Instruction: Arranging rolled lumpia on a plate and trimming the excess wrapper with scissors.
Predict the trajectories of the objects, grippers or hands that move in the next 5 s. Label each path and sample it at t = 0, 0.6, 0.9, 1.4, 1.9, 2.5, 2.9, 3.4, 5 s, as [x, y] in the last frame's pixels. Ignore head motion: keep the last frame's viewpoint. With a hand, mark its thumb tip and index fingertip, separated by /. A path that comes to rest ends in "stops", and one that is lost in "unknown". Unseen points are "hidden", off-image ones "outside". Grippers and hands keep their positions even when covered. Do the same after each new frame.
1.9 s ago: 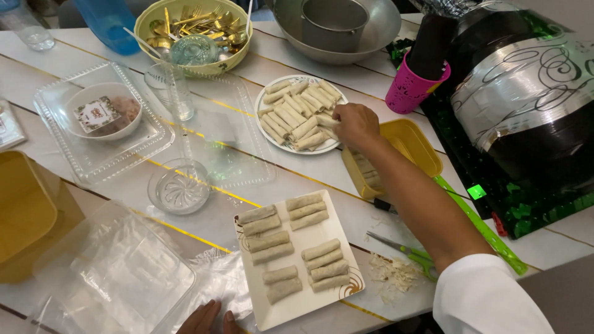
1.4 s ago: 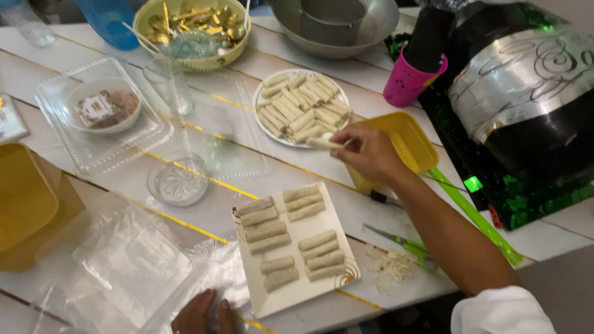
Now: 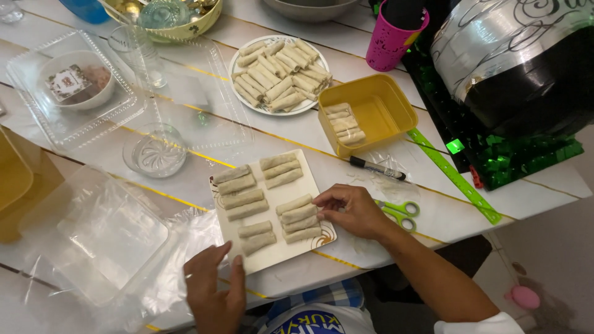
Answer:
rolled lumpia: [299, 214] [300, 214] [296, 214] [294, 215] [273, 226] [255, 252] stops
left hand: [237, 259]/[227, 245] [237, 253]/[228, 240] [213, 260]/[203, 247] [197, 267]/[183, 254] [198, 269]/[185, 256] [230, 270]/[222, 255] [246, 270]/[242, 259] [244, 271]/[239, 259] [303, 297]/[305, 313]
right hand: [318, 217]/[313, 204] [315, 222]/[310, 199] [303, 215]/[302, 203] [301, 214]/[305, 209] [280, 226]/[281, 222] [261, 254]/[262, 241] [278, 251]/[274, 237] [277, 253]/[272, 238] [269, 227]/[262, 224]

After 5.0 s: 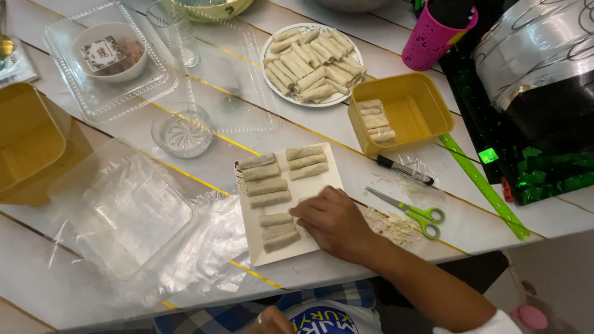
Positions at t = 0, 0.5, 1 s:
left hand: [341, 296]/[338, 312] [266, 299]/[269, 299] [257, 294]/[262, 291]
right hand: [299, 220]/[292, 216] [279, 218]/[269, 223] [296, 192]/[284, 184]

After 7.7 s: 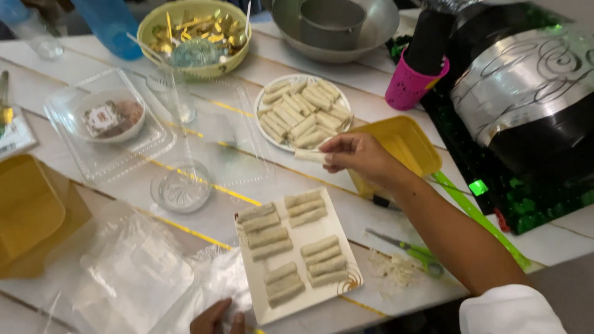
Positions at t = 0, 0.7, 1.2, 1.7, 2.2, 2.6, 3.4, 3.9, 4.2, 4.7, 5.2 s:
rolled lumpia: [313, 156] [277, 284] [283, 286] [283, 288] [285, 285] [288, 285] [331, 264] stops
left hand: [238, 316]/[227, 300] [259, 308]/[254, 285] [260, 305]/[255, 282] [263, 307]/[262, 292] [267, 302]/[265, 282] [274, 300]/[269, 283] [320, 275]/[316, 265] [312, 281]/[305, 258] [311, 288]/[310, 268] [308, 292]/[308, 269] [305, 297]/[313, 270]
right hand: [325, 158]/[322, 151] [292, 279]/[281, 277] [299, 271]/[283, 265] [301, 278]/[286, 270] [314, 255]/[302, 248] [348, 236]/[339, 230] [364, 248]/[353, 238] [368, 257]/[359, 246] [363, 264]/[355, 249] [364, 271]/[355, 254] [361, 277]/[349, 259]

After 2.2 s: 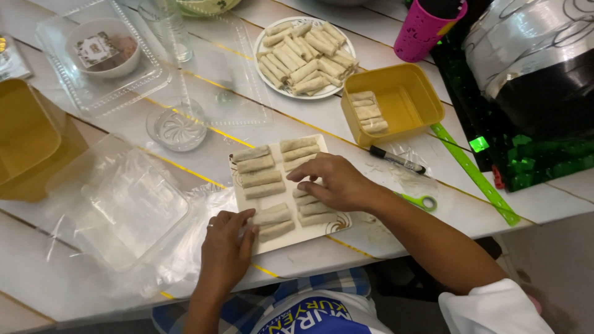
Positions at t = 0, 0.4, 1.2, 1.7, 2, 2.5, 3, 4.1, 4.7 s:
rolled lumpia: [272, 216] [274, 216] [317, 198] stops
left hand: [253, 229]/[253, 212] [260, 226]/[257, 213] [305, 205]/[302, 197] [297, 210]/[291, 190] [296, 218]/[297, 200] [293, 221]/[294, 200] [290, 226]/[300, 202] [273, 226]/[268, 202] [231, 236]/[219, 220]
right hand: [300, 186]/[289, 178] [336, 171]/[327, 166] [350, 183]/[340, 173] [353, 193]/[346, 182] [348, 199]/[342, 185] [349, 206]/[341, 190] [345, 210]/[335, 194] [335, 225]/[330, 189] [343, 208]/[345, 162]

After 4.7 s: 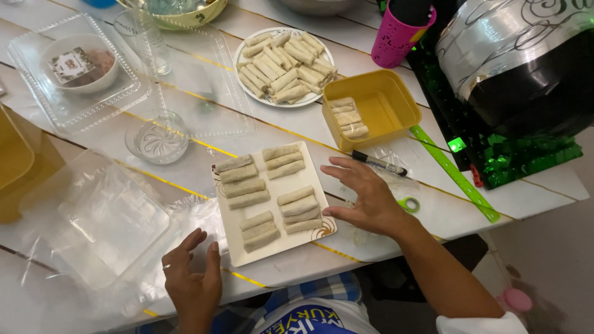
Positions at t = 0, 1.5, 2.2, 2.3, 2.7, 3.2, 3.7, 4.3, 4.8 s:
rolled lumpia: hidden hidden hidden hidden [287, 45] [263, 47] [257, 45] [261, 123] [244, 218]
left hand: [213, 247]/[200, 232] [206, 251]/[199, 243] [205, 250]/[197, 242] [206, 251]/[198, 242] [208, 267]/[205, 251] [216, 257]/[215, 255] [209, 250]/[203, 246] [197, 246]/[188, 238] [227, 237]/[218, 212]
right hand: [325, 214]/[324, 168] [327, 190]/[316, 171] [326, 103]/[320, 83] [322, 96]/[318, 75] [300, 55]/[298, 47] [269, 54]/[271, 48] [270, 43]/[264, 40] [276, 118]/[269, 114] [257, 211]/[249, 208]

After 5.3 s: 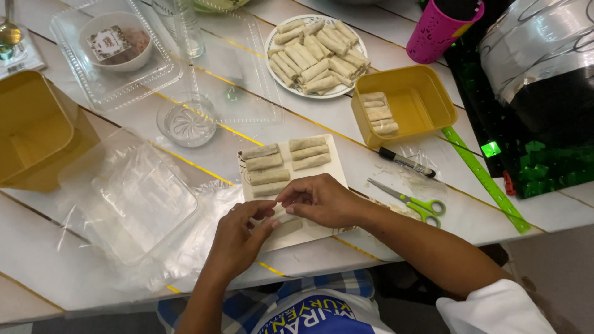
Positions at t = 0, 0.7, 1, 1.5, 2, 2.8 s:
rolled lumpia: [281, 212] [283, 209] [285, 209] [325, 187] stops
left hand: [275, 221]/[276, 205] [271, 214]/[276, 201] [274, 215]/[277, 201] [311, 188]/[314, 175] [318, 178]/[321, 169] [272, 209]/[270, 194]
right hand: [287, 210]/[279, 204] [313, 194]/[306, 175] [335, 185]/[329, 167] [352, 179]/[344, 167] [355, 180]/[344, 171] [352, 166]/[344, 156]

